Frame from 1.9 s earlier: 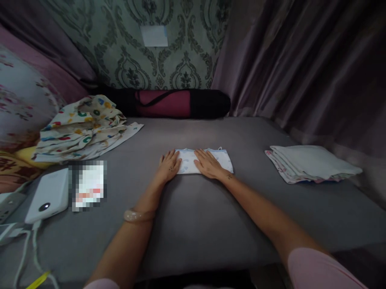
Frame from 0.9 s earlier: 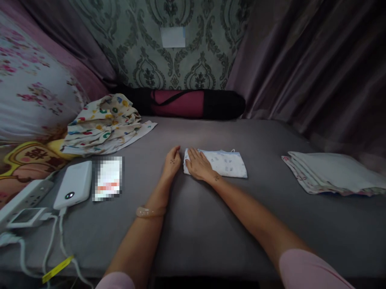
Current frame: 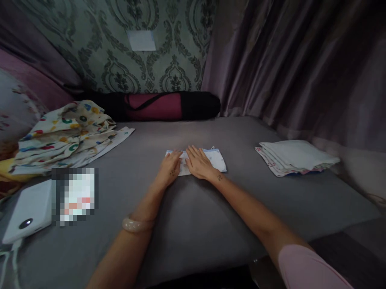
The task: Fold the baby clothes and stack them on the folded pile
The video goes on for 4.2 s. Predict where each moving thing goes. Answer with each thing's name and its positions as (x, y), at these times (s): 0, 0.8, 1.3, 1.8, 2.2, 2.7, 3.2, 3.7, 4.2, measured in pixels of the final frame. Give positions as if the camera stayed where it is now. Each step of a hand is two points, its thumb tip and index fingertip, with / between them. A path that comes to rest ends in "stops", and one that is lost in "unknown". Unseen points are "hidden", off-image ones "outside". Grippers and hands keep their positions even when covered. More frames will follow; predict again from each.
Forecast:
white baby cloth with blue trim: (195, 161) (195, 161) (195, 161) (196, 163) (197, 163) (202, 152) (199, 162) stops
left hand: (180, 160)/(183, 153) (192, 162)/(192, 154) (187, 158)/(186, 153) unknown
right hand: (186, 160)/(186, 150) (198, 159)/(197, 151) (208, 154)/(206, 149) (213, 151)/(209, 149) (211, 152)/(208, 151) (223, 142)/(220, 141) (222, 168)/(216, 167) (202, 154)/(197, 152) (194, 163)/(189, 154)

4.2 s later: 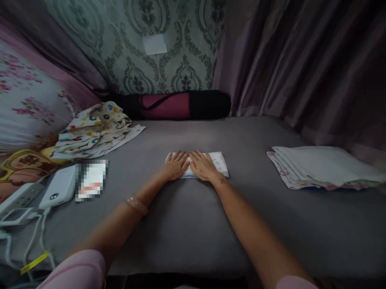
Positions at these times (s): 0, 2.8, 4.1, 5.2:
white baby cloth with blue trim: (197, 165) (361, 159) (344, 160) (355, 168)
left hand: (189, 163)/(188, 155) (301, 153)/(302, 144) (320, 170)/(301, 155) (181, 161)/(180, 155)
right hand: (192, 163)/(189, 154) outside/(380, 162) (336, 148)/(335, 150) unknown

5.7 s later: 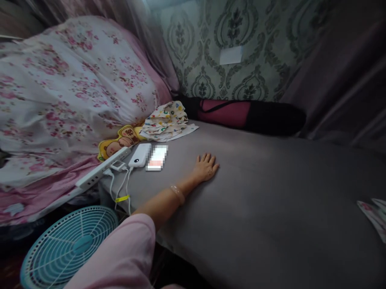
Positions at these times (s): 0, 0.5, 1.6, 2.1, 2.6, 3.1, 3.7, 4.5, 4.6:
baby shirt with colorful letter print: (167, 118) (167, 118) (173, 117) (212, 136) (258, 161) (268, 202) (265, 211) (278, 219) (279, 218)
left hand: (219, 165)/(216, 157) (219, 164)/(214, 159) (167, 118)/(168, 118) (226, 118)/(230, 114) (298, 145)/(308, 126) (269, 143)/(263, 144) (266, 167)/(254, 166) (272, 180)/(276, 177) (273, 179)/(276, 176)

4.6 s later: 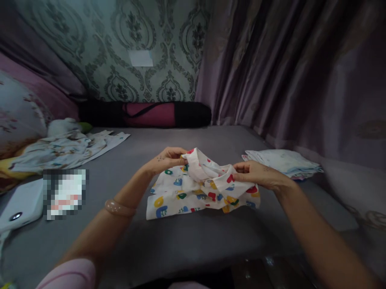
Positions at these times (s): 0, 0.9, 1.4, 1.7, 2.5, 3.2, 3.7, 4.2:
baby shirt with colorful letter print: (203, 188) (168, 124) (161, 119) (181, 119) (211, 125) (187, 124) (178, 198) (184, 188)
left hand: (189, 163)/(192, 159) (95, 55)/(107, 55) (112, 54)/(118, 62) (135, 60)/(141, 66) (179, 76)/(180, 79) outside (150, 133)/(150, 137) (161, 148)/(160, 149)
right hand: (231, 176)/(226, 175) (201, 63)/(201, 68) (191, 62)/(195, 66) (211, 65)/(212, 68) (247, 71)/(240, 78) (285, 34)/(260, 37) (199, 128)/(199, 133) (195, 146)/(194, 146)

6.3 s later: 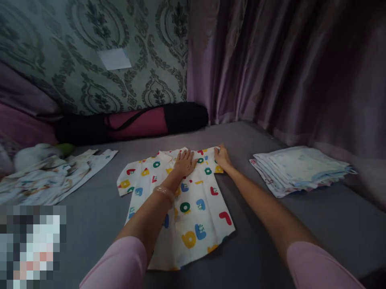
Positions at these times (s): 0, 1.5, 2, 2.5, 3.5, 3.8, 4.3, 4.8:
left hand: (197, 161)/(193, 153) (127, 166)/(123, 167) (124, 169)/(123, 169) unknown
right hand: (216, 149)/(215, 147) (148, 164)/(151, 156) (144, 168)/(148, 159) (197, 177)/(194, 173) (222, 211)/(225, 213) (223, 214)/(224, 207) (200, 191)/(197, 183) (192, 199)/(193, 182)

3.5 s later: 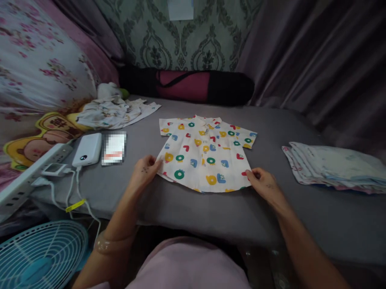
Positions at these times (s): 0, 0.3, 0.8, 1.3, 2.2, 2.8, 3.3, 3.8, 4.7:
baby shirt with colorful letter print: (206, 154) (205, 154) (204, 155) (204, 155) (207, 157) (202, 153) (203, 155) (201, 155) (197, 151)
left hand: (164, 161)/(158, 166) (162, 164)/(156, 163) (178, 146)/(178, 144) (184, 153)/(183, 143) (241, 136)/(240, 138) (256, 139)/(253, 137) (243, 115)/(243, 115) (215, 118)/(215, 119) (234, 180)/(231, 167)
right hand: (245, 172)/(247, 176) (245, 174)/(247, 171) (231, 152)/(228, 147) (221, 157)/(223, 146) (249, 174)/(251, 177) (250, 173)/(248, 176) (243, 178)/(247, 164) (232, 184)/(224, 165) (218, 127)/(222, 122)

